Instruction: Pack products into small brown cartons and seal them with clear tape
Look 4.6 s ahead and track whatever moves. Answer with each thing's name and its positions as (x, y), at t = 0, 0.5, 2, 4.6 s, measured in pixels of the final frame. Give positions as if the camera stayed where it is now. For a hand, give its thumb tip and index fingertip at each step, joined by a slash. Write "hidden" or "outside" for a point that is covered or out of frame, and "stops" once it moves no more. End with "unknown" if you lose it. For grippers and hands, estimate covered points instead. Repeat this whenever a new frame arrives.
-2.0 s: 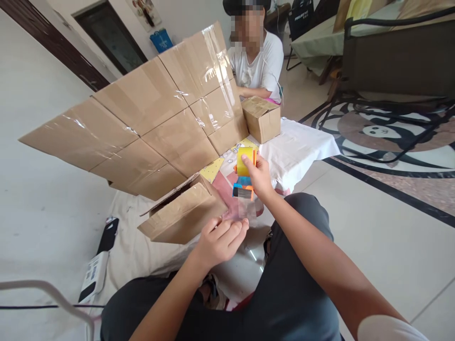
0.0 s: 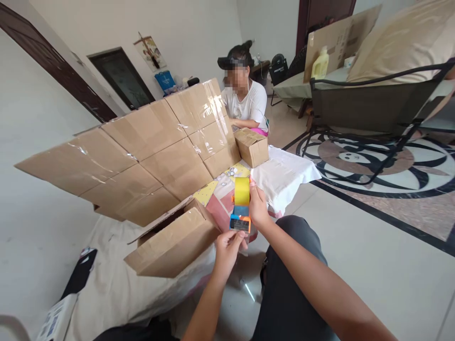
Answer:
orange and blue tape dispenser with yellowish roll: (242, 204) (241, 204) (219, 213) hidden
left hand: (243, 229)/(247, 237) (244, 229)/(246, 237) (224, 237)/(225, 245) (224, 242)/(227, 243)
right hand: (251, 181)/(247, 195) (251, 181)/(247, 191) (229, 190)/(222, 192) unknown

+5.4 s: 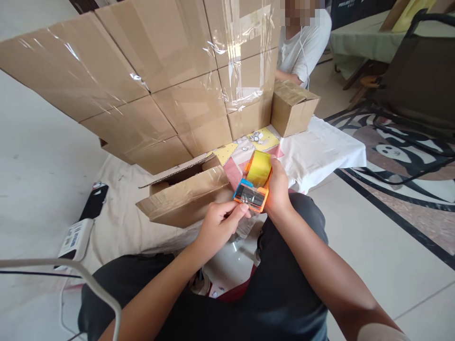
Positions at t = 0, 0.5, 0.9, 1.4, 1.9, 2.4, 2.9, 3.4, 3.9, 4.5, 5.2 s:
orange and blue tape dispenser with yellowish roll: (255, 181) (254, 181) (272, 161) (254, 164) (253, 160) (253, 156) stops
small brown carton: (185, 193) (185, 193) (185, 193) (185, 193) (185, 193) (186, 194) (201, 192) (203, 189) (203, 190) (206, 189) (202, 193)
strip of clear tape: hidden (242, 219) (242, 223) (190, 197) (153, 208) (143, 197) (162, 194) (148, 192) (164, 194) hidden hidden
left hand: (247, 203)/(249, 220) (243, 201)/(239, 227) (240, 209)/(239, 228) (181, 204)/(187, 195) (160, 212)/(159, 195) (154, 205)/(156, 187) (163, 188)/(165, 184) (157, 190)/(169, 174) (151, 189)/(157, 169) (164, 205)/(161, 171) (166, 186)/(170, 175)
right hand: (270, 154)/(256, 160) (269, 155)/(256, 158) (288, 136)/(283, 135) (246, 152)/(255, 152) (142, 198)/(150, 194) (115, 186)/(124, 189) (132, 192)/(148, 195) (138, 179)/(152, 180) (158, 190)/(164, 193) (165, 185)/(180, 172) (260, 132)/(259, 133)

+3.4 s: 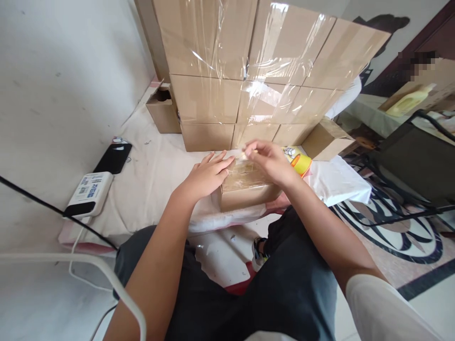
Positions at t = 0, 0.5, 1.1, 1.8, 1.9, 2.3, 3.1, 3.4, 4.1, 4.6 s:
small brown carton: (247, 182) (250, 182) (249, 182) (242, 185) (238, 186) (236, 190) (234, 189) (232, 189) (207, 197) (212, 198)
strip of clear tape: (242, 168) (235, 174) hidden hidden hidden hidden hidden hidden hidden hidden
small white label with blue border: hidden hidden hidden hidden hidden hidden (293, 151) (300, 139) (282, 194) (279, 195)
left hand: (227, 168)/(234, 157) (229, 166)/(226, 149) (239, 184)/(230, 152) (236, 168)/(231, 159) (235, 168)/(230, 160) (235, 169)/(232, 161) (235, 169)/(230, 161) (233, 170)/(229, 161) (223, 172)/(204, 155) (228, 173)/(211, 157)
right hand: (245, 153)/(246, 158) (231, 169)/(233, 173) (230, 166)/(243, 159) (297, 150)/(294, 151) (294, 153)/(291, 151) (290, 156)/(289, 156) (294, 153)/(290, 151) (302, 140)/(300, 139) (283, 194)/(282, 194) (278, 194)/(279, 196)

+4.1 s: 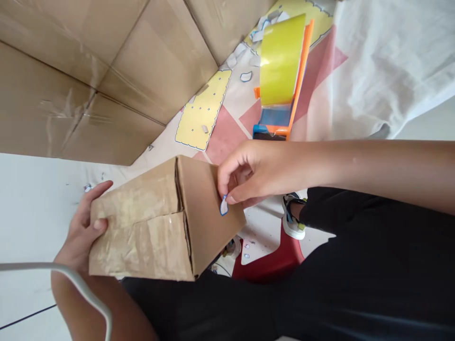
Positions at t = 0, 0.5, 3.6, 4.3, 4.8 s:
left hand: (112, 217)/(107, 184) (114, 219)/(109, 187) (115, 210)/(134, 185) (160, 199)/(171, 181) (136, 230)/(158, 195)

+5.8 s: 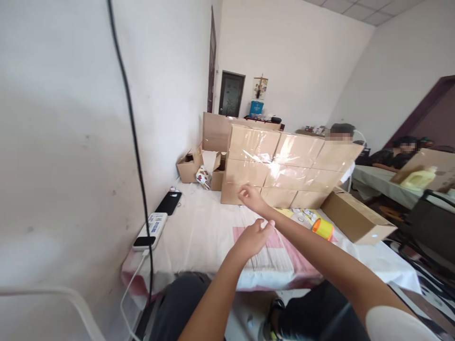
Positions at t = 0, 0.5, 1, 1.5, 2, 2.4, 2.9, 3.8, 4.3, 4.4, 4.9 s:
small brown carton: (189, 168) (189, 168) (189, 168) (189, 168) (183, 167) (174, 166) (237, 214) (277, 241) (272, 240) stops
white printed product pouch: (203, 176) (203, 176) (203, 174) (201, 176) (205, 180) (210, 185) (297, 194) (294, 227) (275, 243) (273, 243) (277, 243)
left hand: (271, 220)/(267, 224) (227, 198)/(228, 205) (221, 200)/(223, 205) (195, 177)/(187, 175) (191, 161)/(190, 159) (182, 173)/(186, 166) (215, 210)/(229, 203) (260, 256)/(255, 236) (256, 252)/(247, 237) (256, 252)/(248, 237) (254, 249)/(261, 230)
right hand: (240, 195)/(238, 194) (197, 188)/(203, 175) (201, 186)/(204, 177) (203, 186)/(206, 178) unknown

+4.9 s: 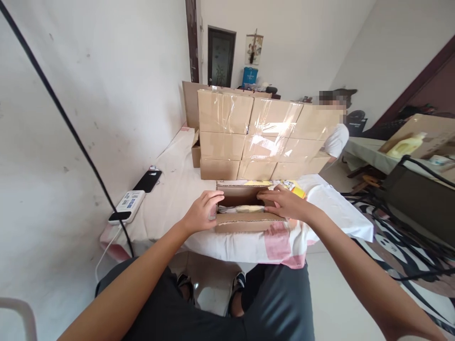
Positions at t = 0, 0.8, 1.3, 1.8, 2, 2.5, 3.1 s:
orange and blue tape dispenser with yellowish roll: (297, 192) (297, 192) (297, 192) (293, 200) stops
small brown carton: (246, 208) (243, 210) (247, 210) (242, 198) (243, 194) (242, 192) (254, 194)
left hand: (222, 215)/(226, 198) (221, 200)/(220, 178) (239, 214)/(238, 197) (237, 201)/(232, 186) (238, 197)/(231, 184) (236, 195)/(229, 182) (250, 202)/(250, 193)
right hand: (265, 206)/(257, 195) (268, 194)/(269, 175) (277, 202)/(274, 191) unknown

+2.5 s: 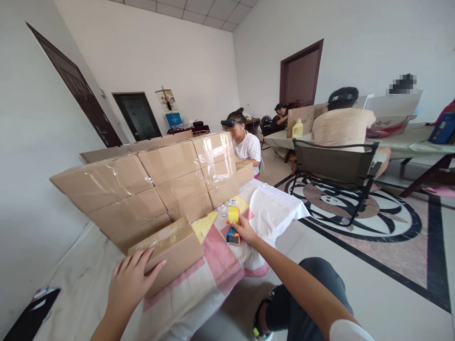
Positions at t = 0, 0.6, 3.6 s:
small brown carton: (168, 254) (171, 255) (181, 231)
left hand: (162, 262)/(152, 248) (175, 263)/(173, 252) unknown
right hand: (230, 221)/(230, 219) (222, 216)/(220, 220) (237, 209)/(230, 219)

